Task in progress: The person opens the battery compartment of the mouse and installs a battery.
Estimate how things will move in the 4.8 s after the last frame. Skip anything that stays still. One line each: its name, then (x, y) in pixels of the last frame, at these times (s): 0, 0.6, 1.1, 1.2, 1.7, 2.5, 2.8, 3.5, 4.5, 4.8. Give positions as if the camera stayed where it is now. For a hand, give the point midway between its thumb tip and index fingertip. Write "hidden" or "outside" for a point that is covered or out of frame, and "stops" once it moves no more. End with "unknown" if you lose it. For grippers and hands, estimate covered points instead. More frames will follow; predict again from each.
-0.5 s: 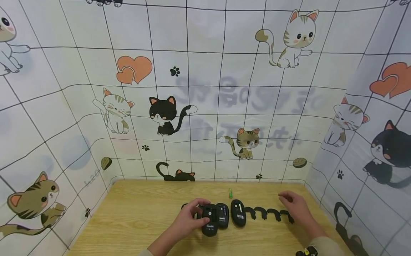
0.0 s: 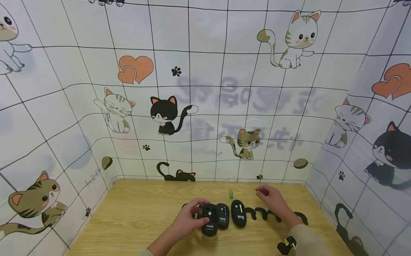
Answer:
green battery: (231, 193) (231, 193) (231, 193) (231, 193) (230, 194) (232, 191) (234, 189) (231, 188) (223, 197) (220, 199)
right hand: (259, 192) (242, 190) (234, 191) (233, 192) (232, 193) (233, 192) (236, 189) (233, 186) (224, 193) (222, 195)

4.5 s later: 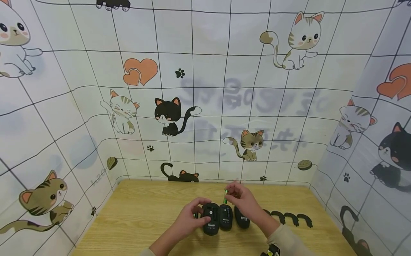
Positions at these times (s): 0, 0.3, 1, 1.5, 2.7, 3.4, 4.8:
green battery: (225, 197) (222, 199) (217, 206) stops
right hand: (227, 194) (225, 196) (219, 203) stops

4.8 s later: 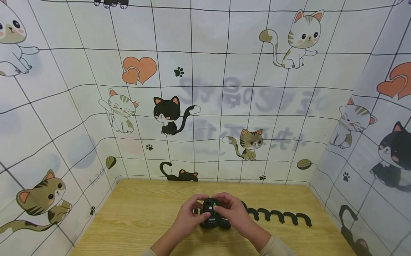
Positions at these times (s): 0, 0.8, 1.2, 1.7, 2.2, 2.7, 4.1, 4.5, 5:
black wireless mouse: (211, 213) (211, 213) (210, 213) (210, 212) (211, 212) (211, 212) (207, 213) (206, 213) (194, 211)
green battery: (215, 207) (214, 206) hidden hidden hidden (215, 208) (211, 207) (209, 207) (198, 206)
left hand: (213, 206) (212, 206) (212, 205) (213, 205) (213, 205) (213, 206) (208, 206) (207, 212) (196, 210)
right hand: (215, 203) (215, 203) (215, 204) (216, 203) (215, 201) (215, 201) (211, 212) (210, 211) (198, 210)

